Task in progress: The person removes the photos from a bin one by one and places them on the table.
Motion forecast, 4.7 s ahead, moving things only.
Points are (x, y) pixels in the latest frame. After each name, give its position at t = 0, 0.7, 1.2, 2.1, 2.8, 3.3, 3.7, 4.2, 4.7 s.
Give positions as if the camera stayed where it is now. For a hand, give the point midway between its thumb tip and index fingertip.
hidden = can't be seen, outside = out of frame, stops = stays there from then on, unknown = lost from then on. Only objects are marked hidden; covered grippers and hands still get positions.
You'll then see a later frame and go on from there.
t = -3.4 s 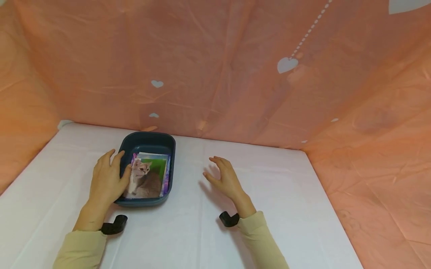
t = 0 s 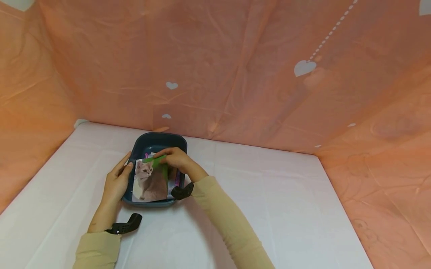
cat photo with green background: hidden (158, 173) (175, 168) (205, 162) stops

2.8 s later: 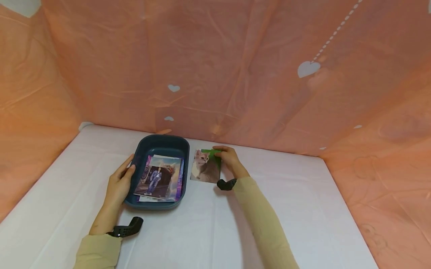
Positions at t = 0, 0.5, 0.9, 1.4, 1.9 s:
right hand: (211, 151) (213, 145) (202, 143) (182, 143) (162, 144)

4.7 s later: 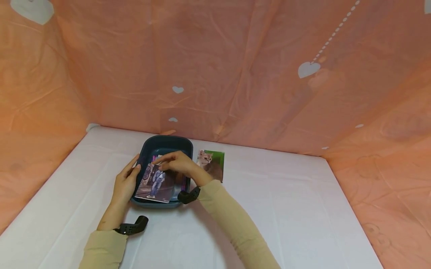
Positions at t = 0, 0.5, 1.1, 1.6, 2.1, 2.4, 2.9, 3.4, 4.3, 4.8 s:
photo of a person in blue: (156, 183) (167, 178) (193, 175) (211, 173) (227, 170) (234, 169) stops
right hand: (153, 166) (162, 161) (188, 160) (208, 158) (222, 156) (228, 156) (231, 156) (232, 153) (209, 150) (189, 148)

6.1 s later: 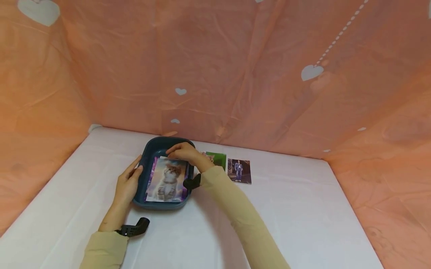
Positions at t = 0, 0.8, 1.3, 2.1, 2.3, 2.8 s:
right hand: (164, 155) (163, 159) (161, 162) (160, 161) (163, 159) (173, 151)

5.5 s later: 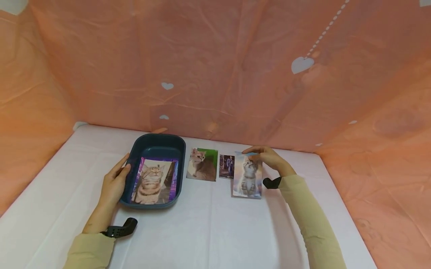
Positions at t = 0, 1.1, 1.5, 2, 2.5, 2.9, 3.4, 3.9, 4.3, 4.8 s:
pastel gray kitten photo: (248, 175) (260, 172) stops
right hand: (243, 155) (254, 156) (252, 156) (253, 153) (250, 149) (242, 150) (225, 151) (211, 152) (196, 152) (178, 150)

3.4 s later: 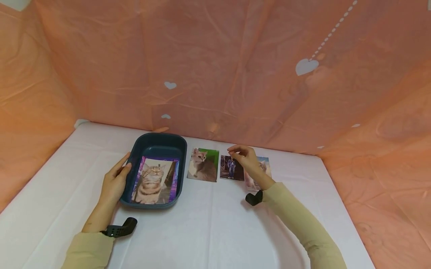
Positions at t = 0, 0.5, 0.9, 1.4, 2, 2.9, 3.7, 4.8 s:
right hand: (227, 151) (212, 153) (197, 152) (179, 150) (162, 149) (154, 159) (156, 157) (154, 152)

